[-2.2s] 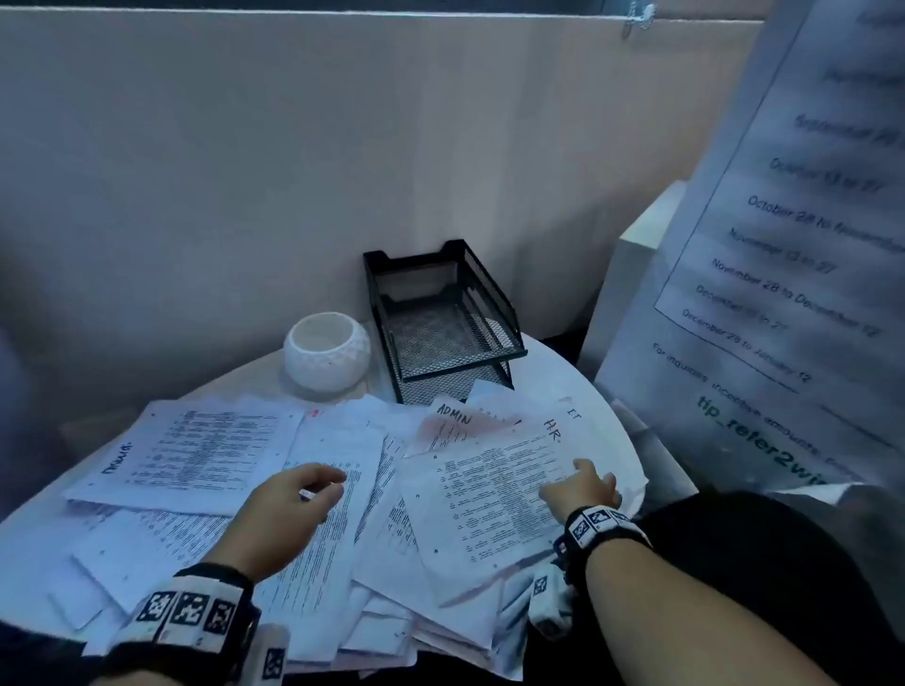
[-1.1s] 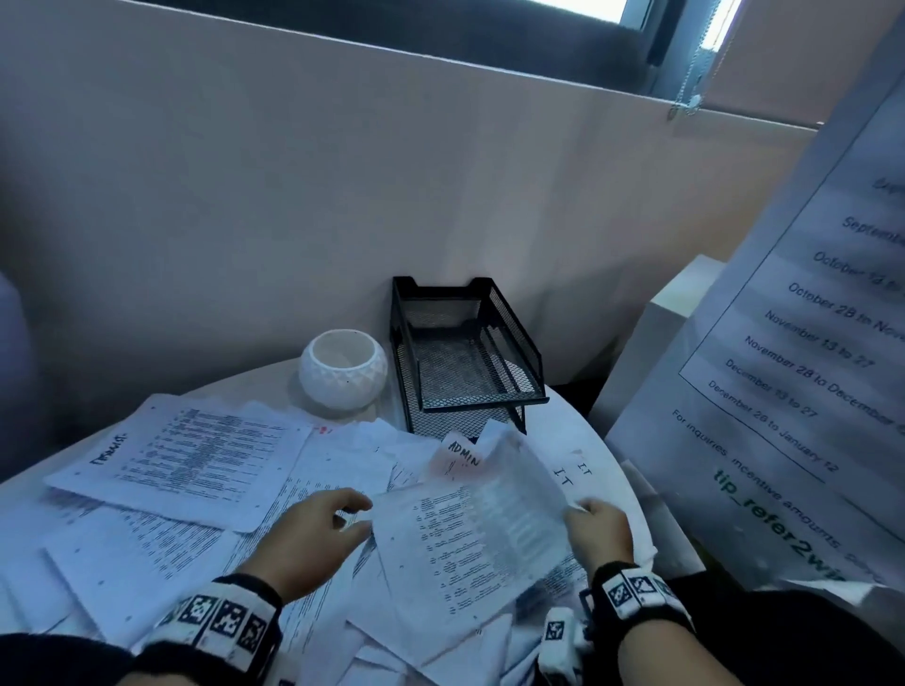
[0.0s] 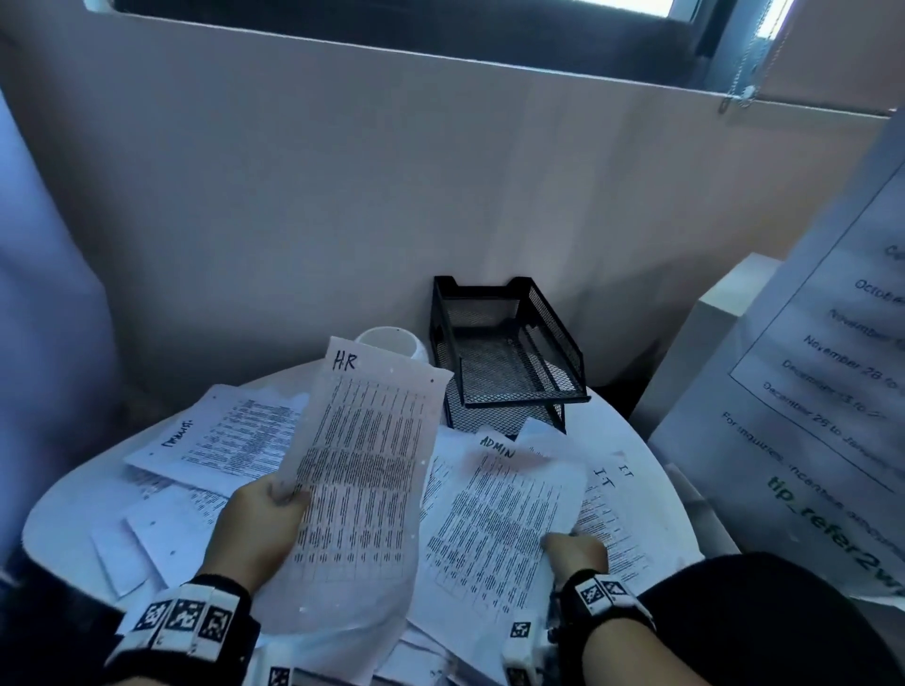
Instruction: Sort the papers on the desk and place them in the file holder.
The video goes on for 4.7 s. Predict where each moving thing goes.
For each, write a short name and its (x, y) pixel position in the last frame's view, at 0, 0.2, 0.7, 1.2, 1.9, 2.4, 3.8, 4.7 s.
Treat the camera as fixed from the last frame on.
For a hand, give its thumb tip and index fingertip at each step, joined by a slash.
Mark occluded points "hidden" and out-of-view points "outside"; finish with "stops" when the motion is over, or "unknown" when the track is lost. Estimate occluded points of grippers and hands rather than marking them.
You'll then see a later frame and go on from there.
printed sheet marked HR: (356, 481) (351, 476) (329, 469) (369, 470) (428, 368) (350, 356) (331, 352) hidden
printed sheet marked ADMIN: (495, 537) (494, 519) (499, 509) (552, 444) (439, 513) (382, 500) (364, 489) (359, 407)
printed sheet marked I.T: hidden hidden hidden hidden (564, 504) (531, 544) (537, 512) (423, 522)
left hand: (301, 499)/(292, 519) (294, 489)/(298, 503) (263, 488)/(275, 502) (302, 485)/(305, 506) (403, 497)/(399, 507) (333, 491)/(336, 501) (317, 485)/(320, 501) (373, 517)/(375, 518)
right hand: (546, 547)/(548, 545) (559, 497)/(555, 506) (550, 457)/(544, 445) (598, 424)/(594, 436) (494, 491)/(493, 483) (567, 535)/(598, 529) (574, 488)/(576, 503) (477, 499)/(488, 486)

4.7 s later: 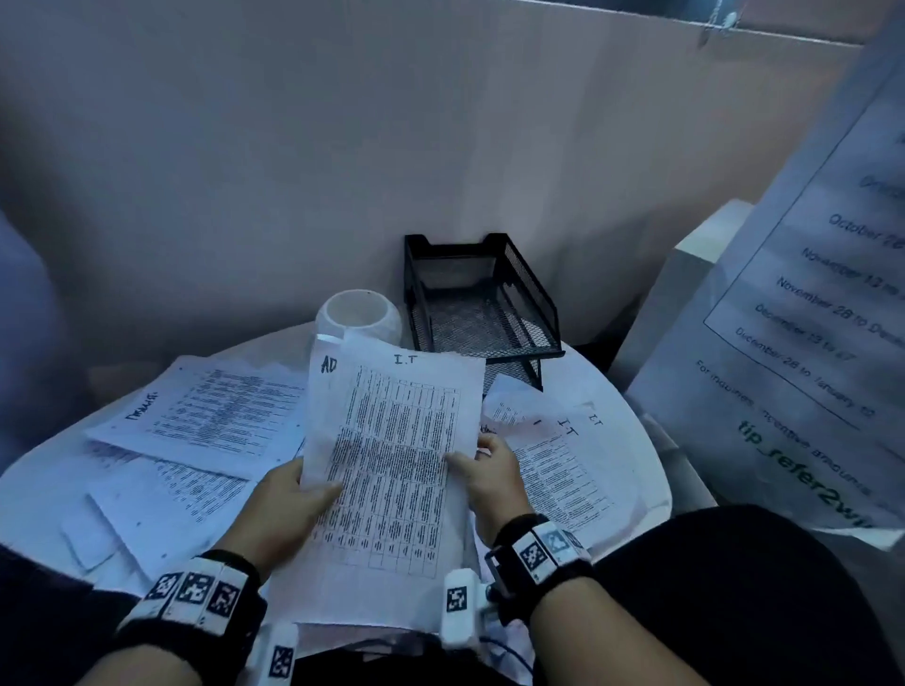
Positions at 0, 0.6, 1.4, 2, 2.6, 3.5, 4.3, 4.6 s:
printed sheet marked ADMIN: (325, 371) (310, 365) (293, 362) (274, 346) (331, 359) (323, 366) hidden hidden
printed sheet marked I.T: (389, 481) (364, 471) (354, 461) (325, 412) hidden hidden hidden hidden
printed sheet marked IT: (559, 481) (527, 486) (545, 462) (447, 392) (382, 474) (382, 452) (257, 451) (179, 477)
printed sheet marked ADMIN in bold: hidden hidden (535, 417) (535, 417) (535, 417) (517, 462) (462, 332) (432, 382)
left hand: (339, 479)/(341, 480) (322, 475)/(324, 475) (311, 469)/(311, 472) (302, 459)/(306, 462) (330, 471)/(337, 468) (314, 474)/(321, 478) (287, 452)/(292, 467) (295, 443)/(284, 466)
right hand: (447, 456)/(459, 443) (575, 506)/(627, 521) (589, 476)/(573, 485) (538, 382)/(524, 376) (492, 465)/(499, 458) (544, 473)/(550, 482) (559, 347)/(543, 343) (534, 385)/(518, 371)

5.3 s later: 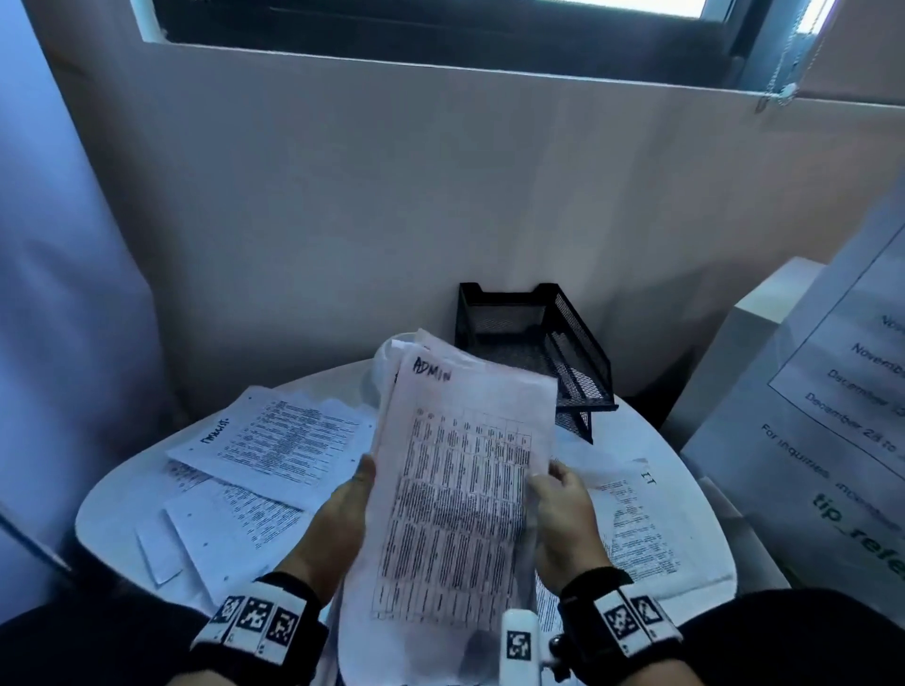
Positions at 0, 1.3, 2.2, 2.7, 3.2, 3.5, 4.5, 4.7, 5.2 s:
printed sheet marked ADMIN in bold: (452, 509) (422, 467) (534, 365) (519, 334) (528, 346) stops
unlabeled printed sheet: hidden hidden (460, 517) (460, 517) (460, 517) (460, 517) (485, 467) (457, 437) (380, 401)
left hand: (375, 449)/(407, 467) (383, 466)/(385, 473) (376, 463)/(383, 462) (372, 468)/(378, 466) (375, 469)/(382, 470) (375, 483)/(382, 484) (385, 484)/(389, 476) (388, 469)/(365, 417) (329, 415)/(319, 447)
right hand: (527, 474)/(527, 462) (492, 519)/(500, 509) (565, 425)/(568, 421) (552, 371)/(543, 373) (549, 441)/(541, 442) (506, 493)/(531, 494) (559, 430)/(543, 422) (548, 384)/(529, 379) (497, 491)/(519, 478)

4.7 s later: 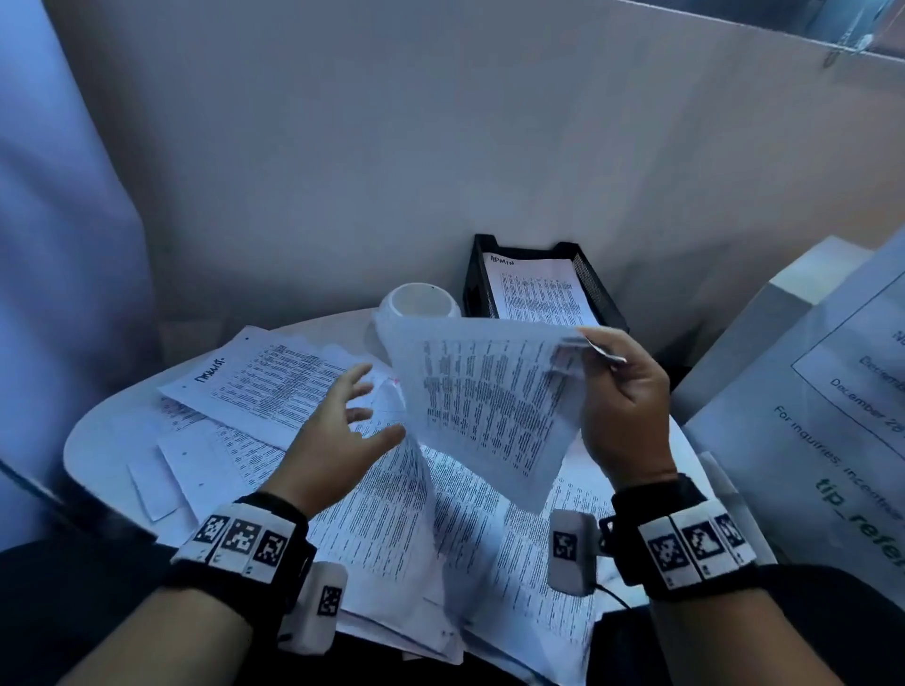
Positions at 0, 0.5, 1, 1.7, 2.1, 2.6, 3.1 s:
unlabeled printed sheet: (488, 399) (395, 353) (358, 380) (357, 402) hidden hidden hidden
printed sheet marked H-R: (467, 502) (467, 502) (484, 486) (471, 465) (440, 499) (415, 498) (400, 494)
printed sheet marked Admin in lowercase: hidden hidden hidden hidden (537, 521) (545, 532) (531, 421)
left hand: (400, 425)/(377, 369) (341, 364)/(329, 397) (299, 364)/(309, 373) (364, 414)/(385, 423) (379, 456)/(392, 445) (356, 458)/(372, 452) (341, 457)/(356, 460)
right hand: (585, 348)/(567, 342) (506, 453)/(527, 441) (531, 463)/(531, 470) (527, 452)/(522, 443) (554, 485)/(566, 479) (586, 536)/(600, 526) (582, 400)/(590, 424)

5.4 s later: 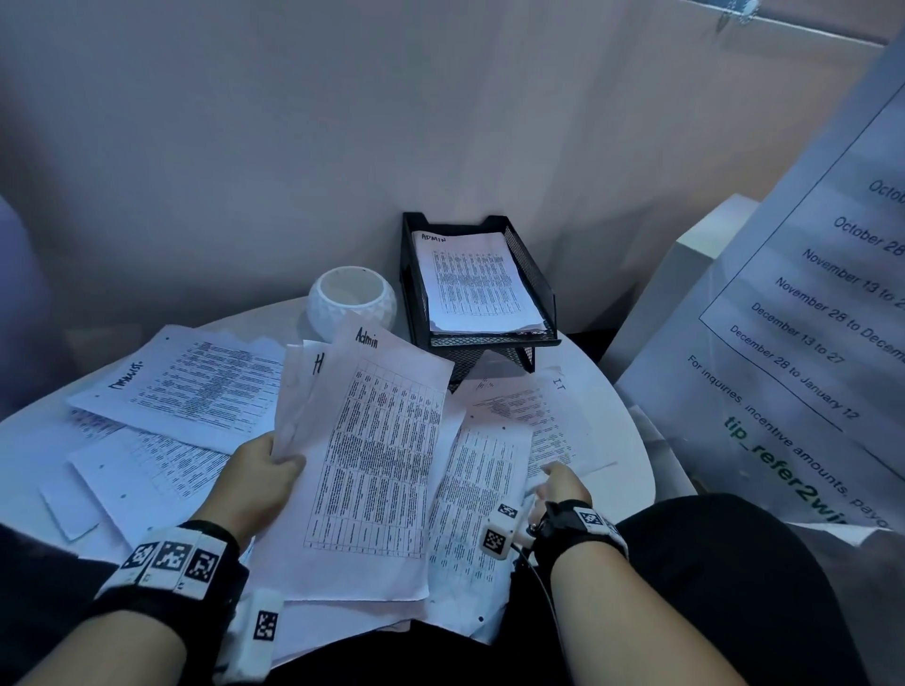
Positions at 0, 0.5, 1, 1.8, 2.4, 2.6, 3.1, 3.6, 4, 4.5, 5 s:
unlabeled printed sheet: (293, 382) (293, 383) (292, 381) (281, 364) hidden hidden hidden hidden hidden hidden hidden
printed sheet marked H-R: (314, 368) (315, 373) (316, 370) (303, 349) hidden hidden hidden hidden hidden hidden hidden
printed sheet marked Admin in lowercase: (365, 460) (363, 463) (365, 464) (314, 399) hidden hidden hidden hidden hidden hidden hidden
printed sheet with small IT label: (568, 424) (561, 412) (573, 379) (408, 447) (376, 483) (361, 472) (347, 467) (330, 441) (324, 436) hidden hidden
unlabeled sheet with printed table: (502, 396) (502, 396) (502, 396) (502, 396) (502, 396) (502, 396) (507, 384) (616, 323) (467, 354) (353, 471) (362, 392)
left hand: (297, 459)/(306, 460) (296, 462)/(305, 462) (298, 458)/(307, 458) (293, 446)/(314, 439) (342, 451)/(339, 451) (316, 467)/(318, 463) (302, 465)/(302, 465) (289, 443)/(288, 445) (291, 437)/(290, 446) (305, 396)/(341, 415) (324, 414)/(315, 419)
right hand: (542, 475)/(535, 486) (540, 444)/(543, 458) (588, 399)/(587, 399) (479, 396)/(477, 405) (434, 450)/(435, 462) (483, 435)/(490, 426) (539, 430)/(531, 439) (657, 346)/(648, 342) (566, 353)/(555, 346) (427, 446)/(448, 427) (438, 395)/(448, 373)

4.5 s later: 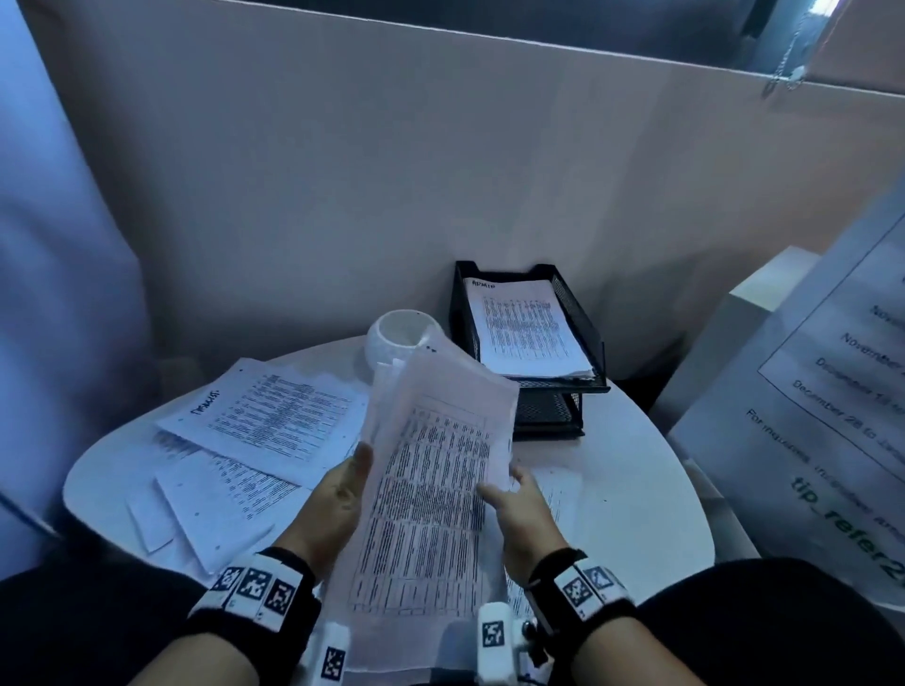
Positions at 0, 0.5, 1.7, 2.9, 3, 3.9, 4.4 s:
unlabeled sheet with printed table: (427, 502) (440, 430) (404, 412) (525, 320) stops
hole-punched sheet marked I.T.: (557, 502) (557, 502) (557, 502) (557, 502) (557, 502) (516, 540) (520, 411)
left hand: (378, 430)/(402, 450) (390, 448)/(381, 452) (358, 425)/(358, 431) (376, 463)/(385, 461) (375, 462)/(384, 461) (381, 487)/(388, 487) (383, 472)/(386, 457)
right hand: (478, 487)/(497, 469) (494, 437)/(505, 416) (479, 478)/(471, 476) (534, 354)/(532, 351) (535, 374)/(533, 370) (554, 509)/(557, 518) (582, 391)/(592, 405)

